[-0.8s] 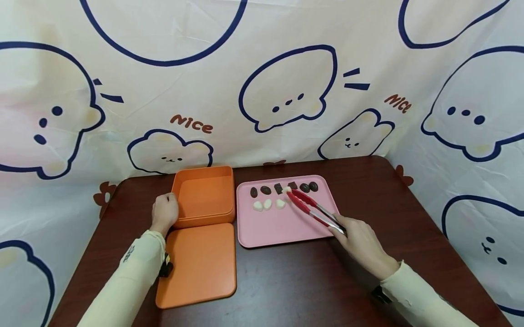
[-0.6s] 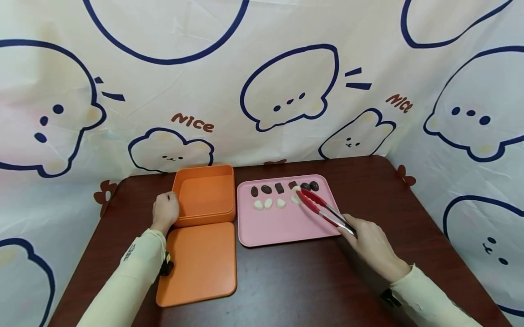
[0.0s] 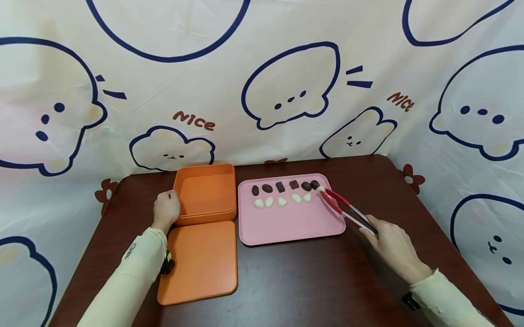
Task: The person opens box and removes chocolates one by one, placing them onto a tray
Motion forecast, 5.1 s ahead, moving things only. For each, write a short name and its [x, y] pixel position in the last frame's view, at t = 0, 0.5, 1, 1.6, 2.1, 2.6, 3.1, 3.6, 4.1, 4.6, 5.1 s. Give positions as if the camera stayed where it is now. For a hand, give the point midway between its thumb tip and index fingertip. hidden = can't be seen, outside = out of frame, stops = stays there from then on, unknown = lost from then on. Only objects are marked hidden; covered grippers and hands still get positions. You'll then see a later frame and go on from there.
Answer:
red-tipped metal tongs: [350, 212] [349, 214] [351, 218] [348, 216] [348, 212] [353, 208] [362, 206] stops
right hand: [358, 225] [357, 226] [358, 228] [354, 227] [353, 223] [356, 218] [362, 216] [365, 215] [364, 218] [364, 220] [363, 215]

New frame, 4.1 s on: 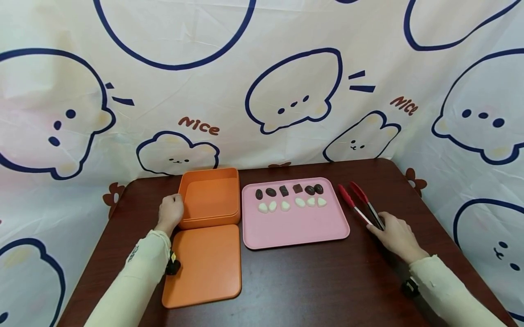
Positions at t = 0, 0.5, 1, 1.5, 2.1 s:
left hand: [172, 200] [172, 200] [176, 196] [170, 190] [173, 181]
right hand: [368, 221] [368, 224] [367, 219] [359, 208] [341, 200]

